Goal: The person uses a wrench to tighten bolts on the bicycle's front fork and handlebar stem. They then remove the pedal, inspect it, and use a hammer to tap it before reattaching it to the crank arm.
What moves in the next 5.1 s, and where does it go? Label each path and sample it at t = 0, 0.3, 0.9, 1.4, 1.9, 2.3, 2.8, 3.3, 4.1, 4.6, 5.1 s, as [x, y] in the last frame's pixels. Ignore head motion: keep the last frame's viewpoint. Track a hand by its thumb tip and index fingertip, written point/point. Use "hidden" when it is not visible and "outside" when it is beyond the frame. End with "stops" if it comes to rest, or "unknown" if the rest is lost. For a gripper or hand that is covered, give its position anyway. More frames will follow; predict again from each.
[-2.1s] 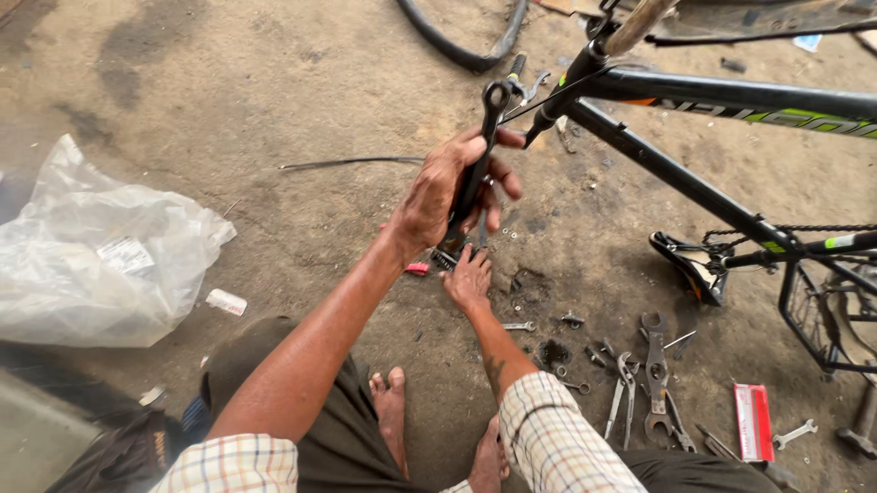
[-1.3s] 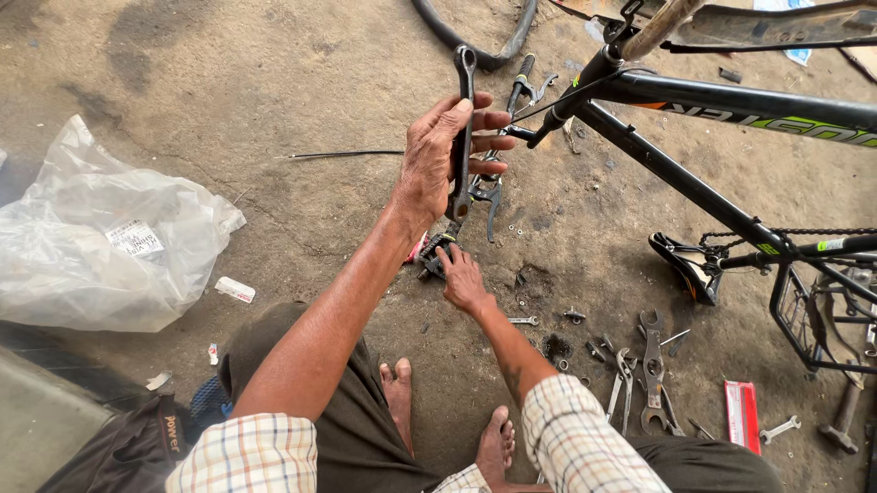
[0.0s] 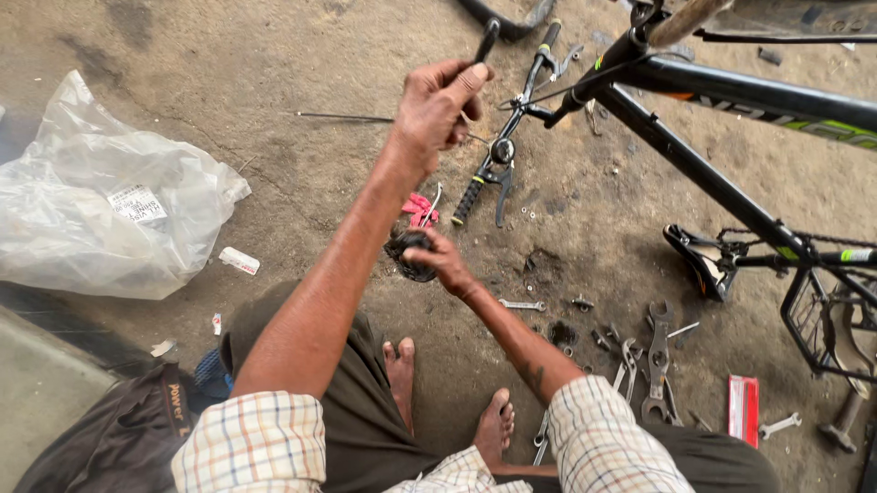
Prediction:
black bicycle crank arm: [473, 71] [482, 97] [596, 254] [669, 295] [670, 282] [648, 302] [634, 287] [631, 228] [627, 286] [635, 295] [638, 308]
black bicycle pedal: [411, 255] [490, 240] [618, 282] [653, 358] [651, 375] [655, 387] [658, 361] [648, 317] [659, 321] [659, 330] [668, 338]
left hand: [479, 73]/[487, 77] [501, 110]/[490, 122] [620, 290]/[645, 258] [695, 332]/[699, 315] [703, 298]/[688, 299] [674, 330]/[666, 320] [657, 297]/[670, 286] [651, 235]/[678, 226] [661, 292]/[684, 289] [658, 307]/[682, 300] [667, 320]/[695, 317]
right hand: [410, 253]/[410, 231] [511, 240]/[506, 209] [620, 314]/[642, 270] [678, 348]/[710, 316] [674, 367]/[685, 345] [672, 390]/[683, 362] [689, 349]/[691, 332] [676, 311]/[686, 294] [682, 315]/[694, 304] [680, 327]/[692, 313] [683, 337]/[700, 329]

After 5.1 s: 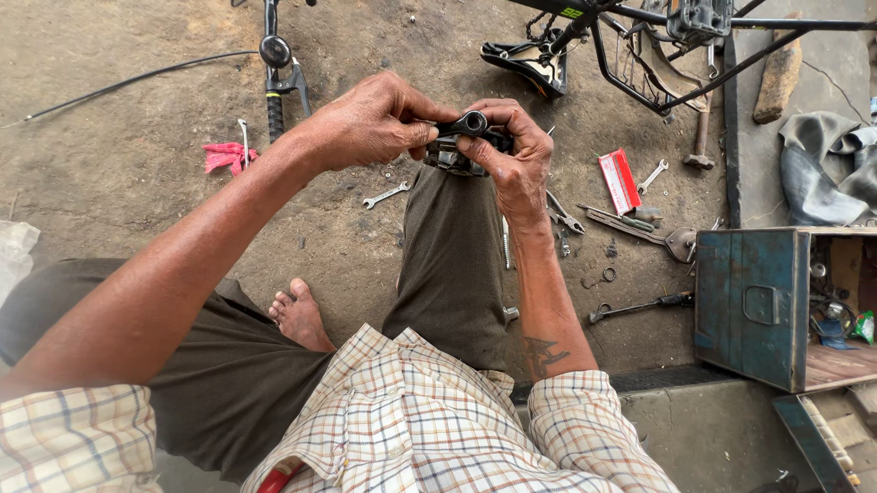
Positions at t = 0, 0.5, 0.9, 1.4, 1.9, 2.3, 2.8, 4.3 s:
black bicycle pedal: [462, 149] [471, 152] [474, 152] [478, 154] stops
left hand: [434, 131]/[460, 115] [439, 135]/[470, 121] [444, 134]/[473, 117] [448, 138]/[472, 122] [448, 141]/[471, 126] [446, 141]/[471, 125] [448, 144]/[468, 131] [456, 147]/[461, 142]

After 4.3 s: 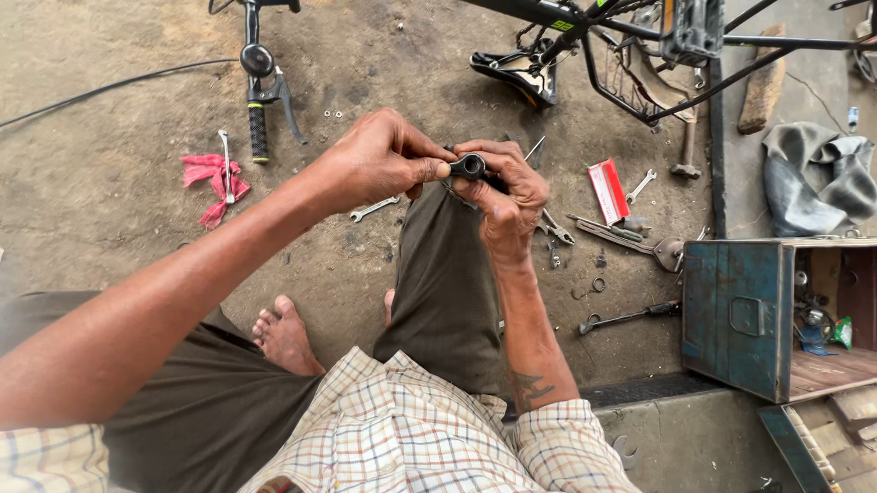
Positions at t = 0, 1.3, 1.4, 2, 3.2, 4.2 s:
black bicycle crank arm: [406, 170] [390, 172] [391, 174] [395, 176] [391, 181] [387, 156]
right hand: [455, 176]/[463, 156] [461, 176]/[467, 152] [464, 179]/[469, 153] [464, 181]/[471, 161] [454, 182]/[466, 158] [458, 158]/[460, 138]

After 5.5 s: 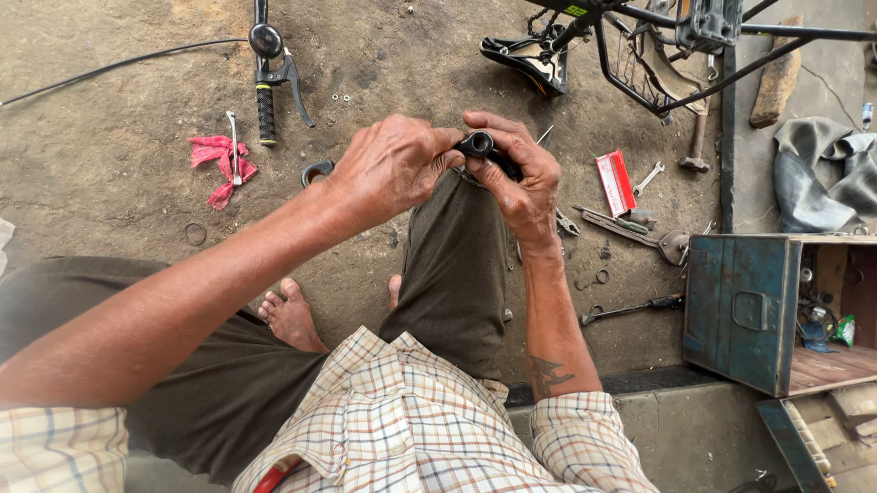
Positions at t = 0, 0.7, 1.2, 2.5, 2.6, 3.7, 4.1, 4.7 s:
black bicycle crank arm: [399, 159] [408, 162] [411, 160] [409, 150] [410, 147] [409, 168] [383, 126] [341, 140]
black bicycle pedal: [484, 162] [491, 162] [492, 162] [490, 161] [489, 159] [490, 161] [423, 158] [431, 143]
left hand: [456, 160]/[464, 140] [465, 164]/[457, 158] [468, 161]/[467, 154] [467, 152]/[453, 149] [466, 151]/[449, 151] [468, 158]/[472, 136] [399, 118]/[410, 94] [367, 122]/[378, 108]
right hand: [469, 158]/[470, 135] [472, 159]/[485, 139] [469, 158]/[484, 143] [473, 151]/[484, 135] [476, 151]/[483, 134] [464, 150]/[476, 139] [443, 175]/[435, 143] [483, 154]/[492, 121]

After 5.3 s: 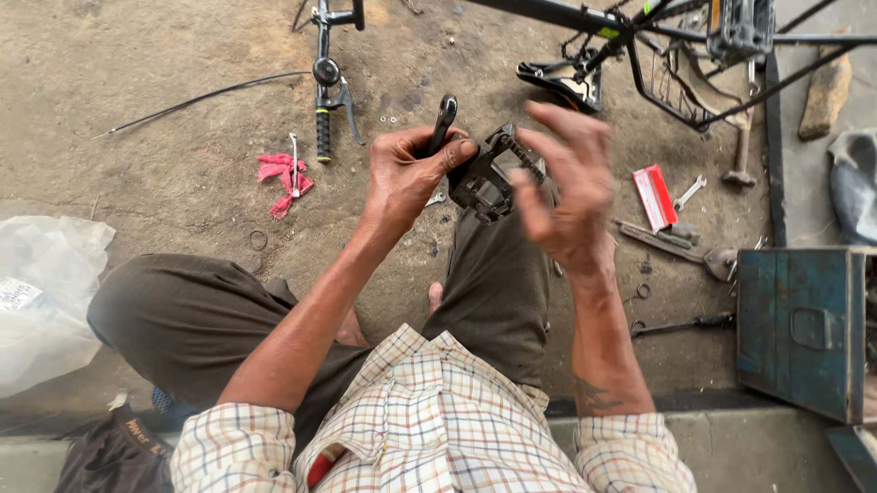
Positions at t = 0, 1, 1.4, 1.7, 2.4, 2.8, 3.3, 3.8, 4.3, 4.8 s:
black bicycle crank arm: [433, 148] [387, 153] [428, 194] [444, 196] [459, 190] [435, 195] [441, 167] [447, 153] [461, 144] [473, 129]
black bicycle pedal: [493, 174] [524, 137] [523, 74] [490, 57] [479, 56] [505, 116] [513, 151] [521, 152] [529, 155] [541, 162]
left hand: [470, 148]/[467, 139] [399, 112]/[414, 113] [426, 150]/[459, 131] [437, 143]/[472, 126] [455, 142]/[476, 119] [445, 153]/[465, 144] [461, 147]/[460, 153] [479, 147]/[467, 134] [501, 148]/[488, 136] [521, 142]/[511, 124]
right hand: [519, 170]/[523, 133] [548, 127]/[558, 66] [545, 47]/outside [486, 37]/[509, 7] [487, 35]/[507, 9] [513, 93]/[521, 48] [536, 150]/[558, 114] [518, 135]/[522, 102] [529, 143]/[525, 124] [550, 157]/[559, 135]

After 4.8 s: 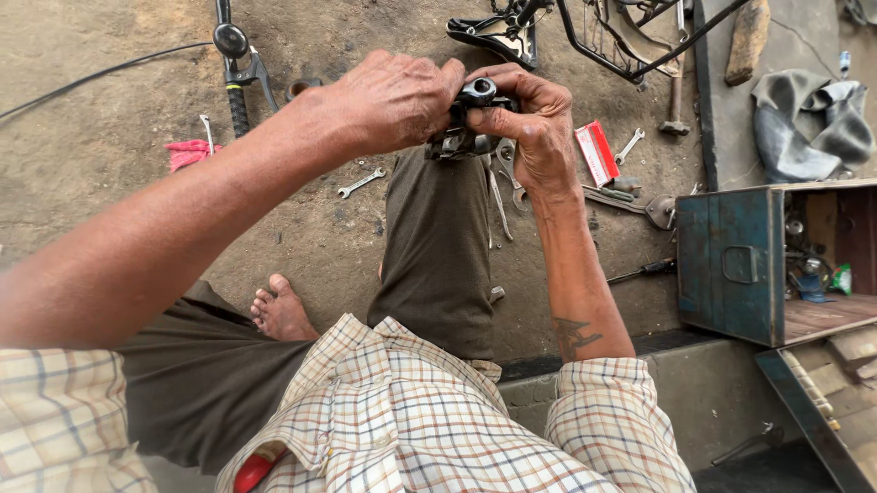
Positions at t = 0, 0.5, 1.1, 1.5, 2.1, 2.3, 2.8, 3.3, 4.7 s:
black bicycle crank arm: [392, 95] [383, 77] [392, 79] [392, 76] [396, 74] [395, 77] [404, 81] [402, 82] [388, 79]
left hand: [445, 105]/[432, 87] [437, 103]/[423, 79] [436, 99]/[435, 74] [432, 101]/[437, 71] [434, 102]/[441, 74] [437, 101]/[441, 78] [444, 105]/[451, 75] [438, 106]/[452, 74] [426, 102]/[430, 75]

